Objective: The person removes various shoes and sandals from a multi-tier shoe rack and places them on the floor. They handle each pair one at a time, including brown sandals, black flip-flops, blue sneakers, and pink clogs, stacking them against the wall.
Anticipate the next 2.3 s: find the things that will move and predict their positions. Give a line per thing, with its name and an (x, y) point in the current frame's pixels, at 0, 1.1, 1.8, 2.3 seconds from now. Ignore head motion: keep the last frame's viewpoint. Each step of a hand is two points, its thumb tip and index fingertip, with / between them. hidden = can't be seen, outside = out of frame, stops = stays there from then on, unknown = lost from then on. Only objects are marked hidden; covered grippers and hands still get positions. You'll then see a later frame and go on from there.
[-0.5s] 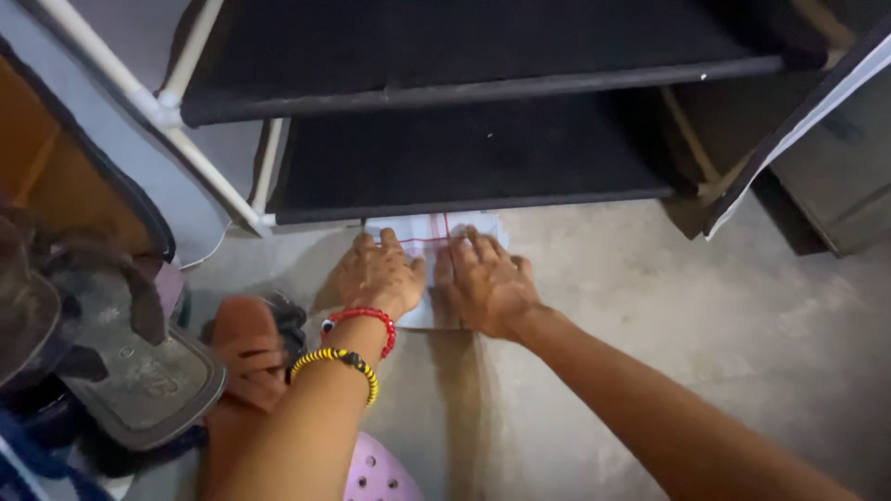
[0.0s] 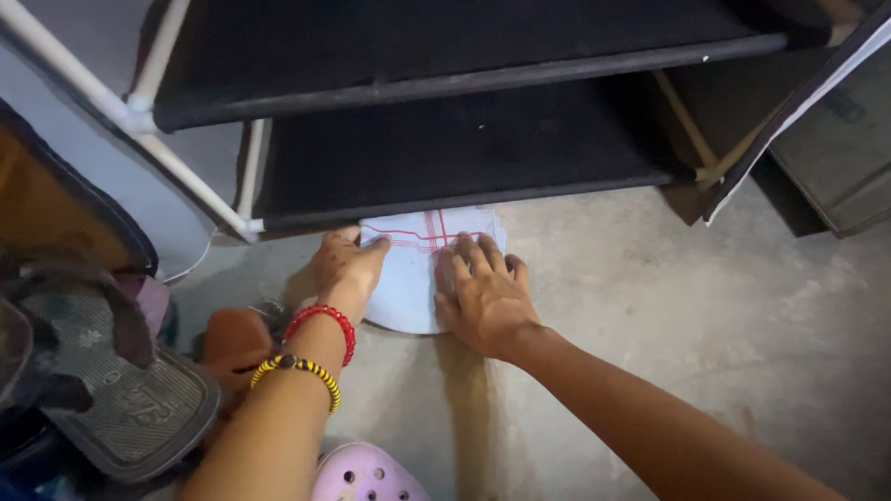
white cloth with red stripes: (425, 269) (431, 243) (437, 194) (431, 197)
left hand: (388, 242)/(367, 242) (373, 229)/(361, 218) (411, 176)/(377, 130) (413, 202)/(393, 179)
right hand: (443, 301)/(456, 252) (469, 170)/(463, 155) (430, 203)/(443, 144) (427, 202)/(426, 185)

